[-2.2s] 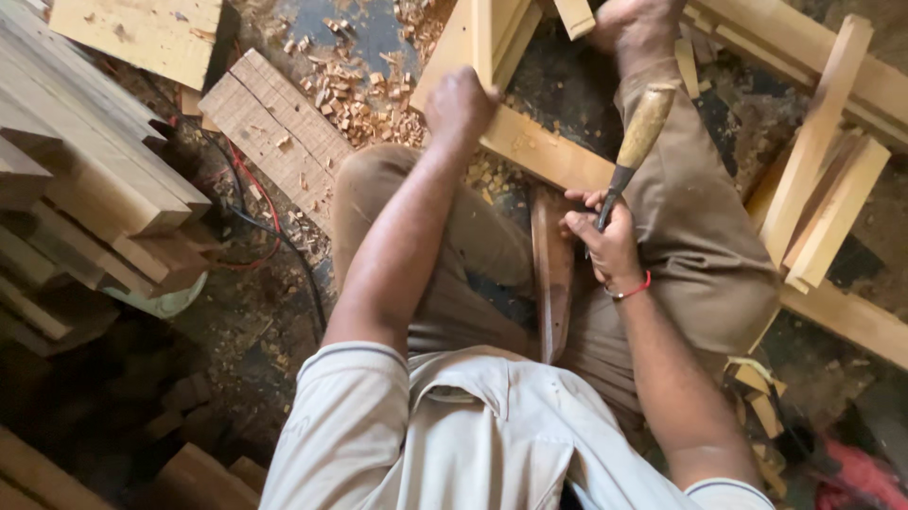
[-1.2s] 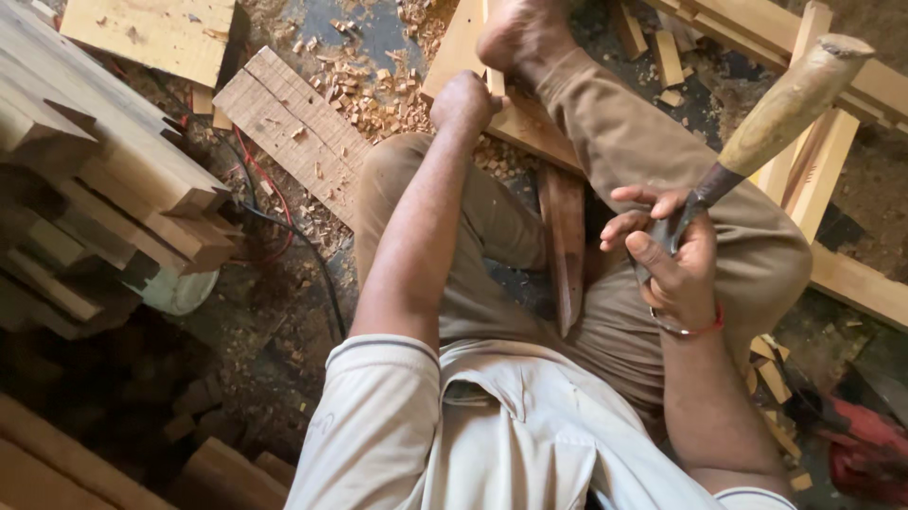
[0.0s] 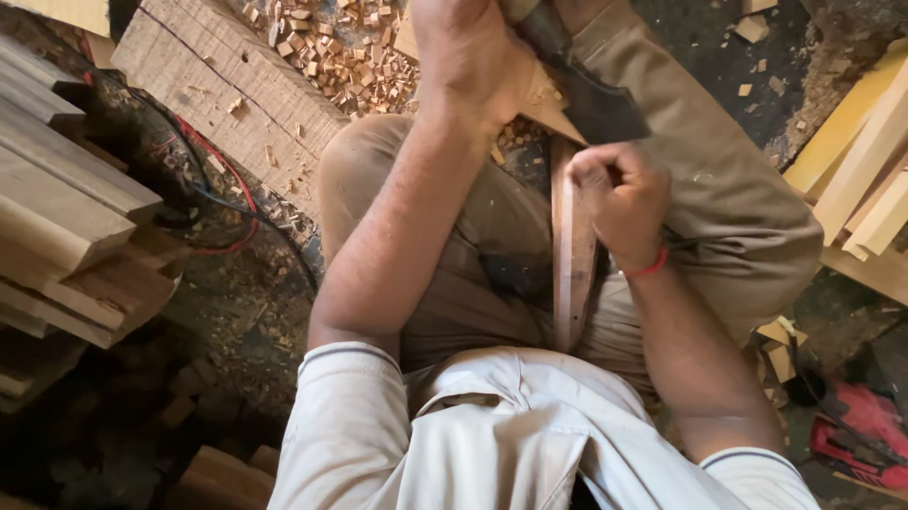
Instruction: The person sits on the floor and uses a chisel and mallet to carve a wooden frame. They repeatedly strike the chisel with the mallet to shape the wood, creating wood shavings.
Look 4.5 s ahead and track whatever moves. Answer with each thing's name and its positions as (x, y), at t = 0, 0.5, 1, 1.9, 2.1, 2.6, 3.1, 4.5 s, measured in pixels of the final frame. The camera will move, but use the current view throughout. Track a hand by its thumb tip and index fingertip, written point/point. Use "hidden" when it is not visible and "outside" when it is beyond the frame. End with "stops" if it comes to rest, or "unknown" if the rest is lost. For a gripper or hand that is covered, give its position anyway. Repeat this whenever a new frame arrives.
wide chisel with wooden handle: (550, 40) hidden hidden hidden (600, 50) (599, 50) (608, 61) (602, 41)
tapered wooden mallet: (572, 244) (579, 234) (618, 280) (783, 113) (855, 171) (746, 119) (826, 143) (815, 104)
right hand: (576, 159)/(584, 165) (555, 260)/(615, 186) (623, 297)/(625, 222) (787, 181)/(790, 167) (773, 182)/(767, 179) (743, 187)/(784, 134) (775, 212)/(777, 190) (813, 178)/(815, 155)

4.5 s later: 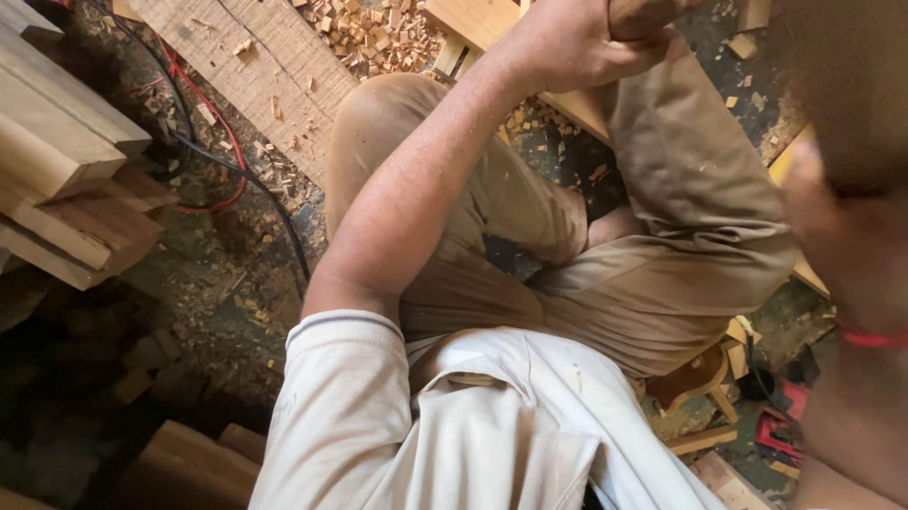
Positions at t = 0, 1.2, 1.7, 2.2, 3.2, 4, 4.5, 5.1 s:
wide chisel with wooden handle: (641, 17) (659, 21) (630, 5) (645, 8) (609, 27) (661, 49) (666, 42) (667, 38)
tapered wooden mallet: (851, 99) (851, 115) (886, 164) (899, 159) (763, 76) (757, 127) (760, 125) (765, 123)
left hand: (658, 51)/(636, 29) (680, 61)/(667, 14) (670, 36)/(665, 20) (661, 49)/(655, 16) (645, 66)/outside (671, 74)/(662, 51) (636, 51)/(669, 42) (671, 72)/(676, 57)
right hand: (836, 174)/(841, 151) (789, 189)/(810, 173) (829, 191)/(819, 191) (817, 148)/(830, 113) (757, 186)/(868, 103) (715, 169)/(780, 99) (718, 167)/(784, 98) (721, 165)/(801, 94)

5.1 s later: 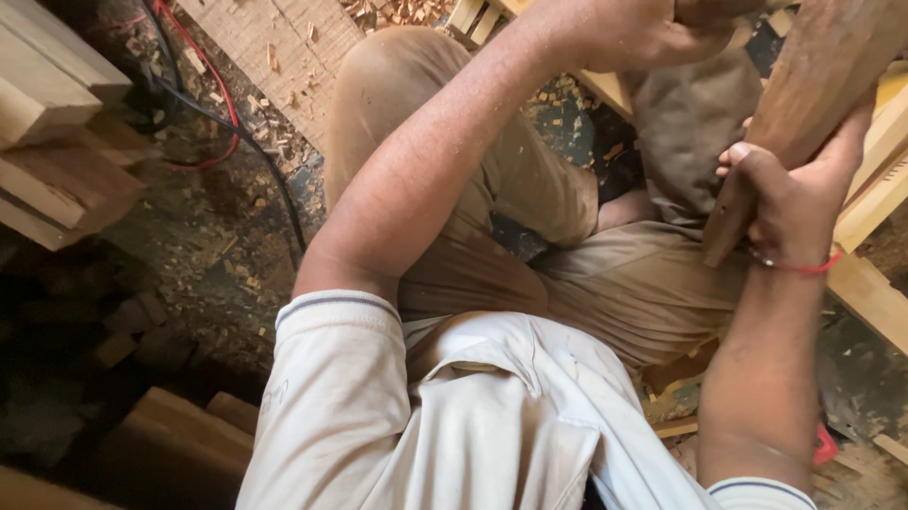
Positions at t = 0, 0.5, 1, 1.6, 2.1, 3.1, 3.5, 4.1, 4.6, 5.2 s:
wide chisel with wooden handle: (709, 10) (680, 8) outside outside outside (678, 14) (666, 5) outside (628, 75) (663, 147)
tapered wooden mallet: (802, 111) (839, 87) (880, 85) outside outside (834, 71) (834, 86) (639, 236) (575, 233) (566, 250)
left hand: (710, 48)/(716, 32) (706, 42)/(710, 18) (704, 37)/(714, 7) (688, 37)/(698, 2) (682, 43)/outside (686, 48)/outside (675, 48)/outside outside outside/(671, 18) outside
right hand: (750, 154)/(843, 82) (836, 162)/(893, 113) (838, 163)/(892, 120) (840, 176)/outside (865, 186)/(885, 155) (820, 158)/(858, 118) (811, 175)/(899, 124) (627, 295)/(670, 217) (609, 231)/(612, 177) (615, 212)/(603, 182)

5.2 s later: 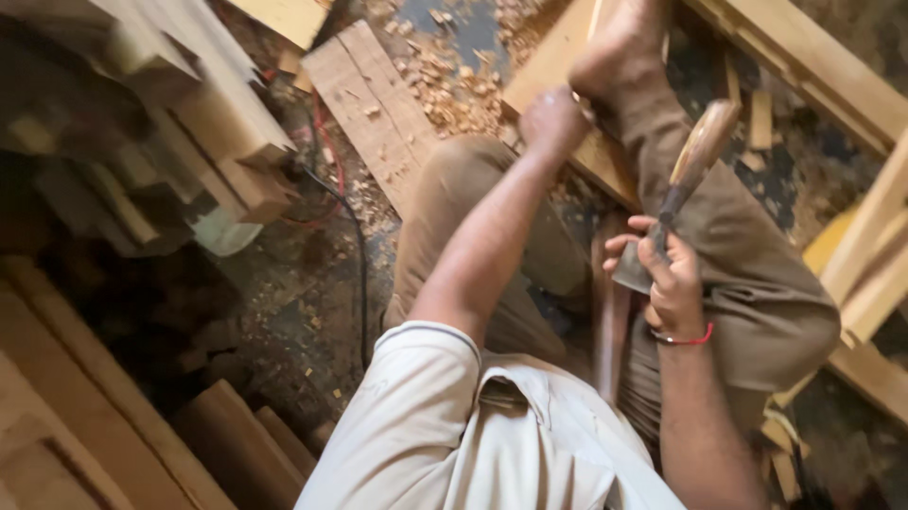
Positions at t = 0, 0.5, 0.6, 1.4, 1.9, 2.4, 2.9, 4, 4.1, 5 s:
wide chisel with wooden handle: (677, 195) (713, 248) (710, 251) (690, 211) (593, 83) (537, 77) (541, 83) hidden hidden hidden
tapered wooden mallet: (611, 309) (611, 309) (611, 309) (611, 309) (596, 303) (593, 310) (592, 318) (649, 146) (656, 138) (665, 138)
thin pale wooden strip: (592, 31) (591, 61) (588, 63) (574, 96) (585, 99) (599, 103) (599, 103) hidden hidden hidden
left hand: (588, 111)/(567, 101) (585, 119)/(560, 100) (584, 111)/(564, 105) (584, 100)/(559, 96) (632, 97)/(629, 85) (587, 83)/(567, 85) (586, 88)/(573, 81) (577, 118)/(580, 112) (574, 117)/(577, 109) (573, 135)/(574, 119)
right hand: (644, 242)/(633, 226) (667, 303)/(654, 275) (665, 304)/(652, 276) (652, 257)/(638, 238) (607, 250)/(622, 216) (587, 299)/(632, 248) (605, 310)/(633, 257) (759, 151)/(788, 95) (757, 149)/(793, 90) (785, 155)/(822, 82)

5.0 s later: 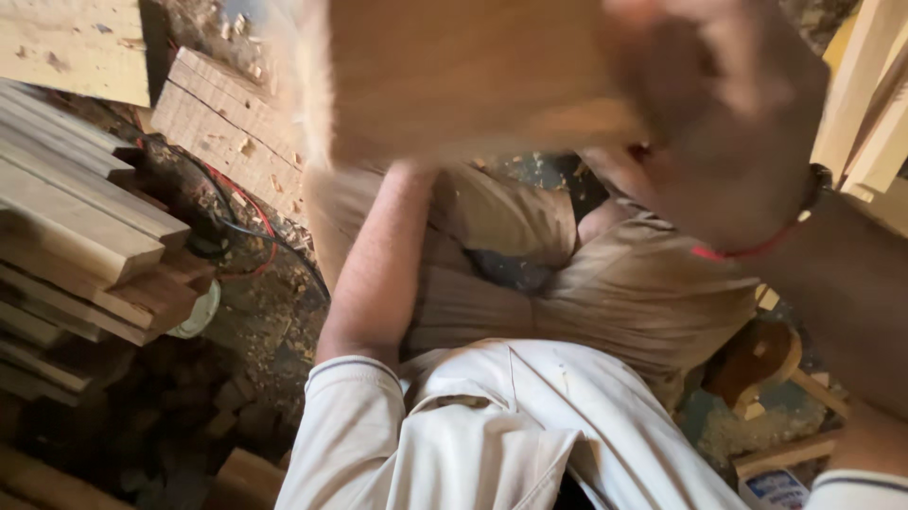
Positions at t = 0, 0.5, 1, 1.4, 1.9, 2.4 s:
wide chisel with wooden handle: hidden (389, 83) (387, 69) (440, 84) hidden hidden
tapered wooden mallet: (525, 78) (553, 62) (584, 59) (588, 58) (485, 42) (532, 41)
left hand: (464, 83)/(455, 66) (441, 73)/(425, 61) (438, 58)/(419, 44) (428, 24)/(427, 49) (457, 61)/(436, 44) (463, 72)/(455, 61)
right hand: (610, 101)/(567, 32) (619, 113)/(655, 14) (632, 130)/(664, 11) (626, 130)/(646, 25) (606, 89)/(566, 18) (601, 75)/(536, 12)

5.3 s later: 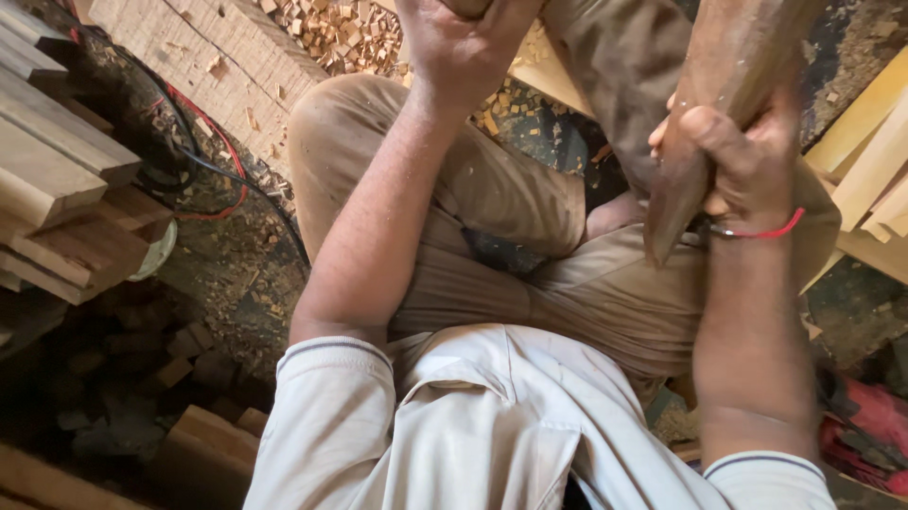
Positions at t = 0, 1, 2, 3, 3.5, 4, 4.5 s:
tapered wooden mallet: (724, 99) outside (674, 14) (747, 12) (656, 24) (585, 266) (566, 245)
left hand: outside/(520, 21) (521, 8)/(514, 4) (506, 11)/outside outside outside outside outside
right hand: (700, 117)/(747, 40) (840, 56)/outside (837, 56)/outside (859, 106)/outside (724, 129)/(770, 3) (565, 284)/(572, 223) (544, 260)/(596, 248)

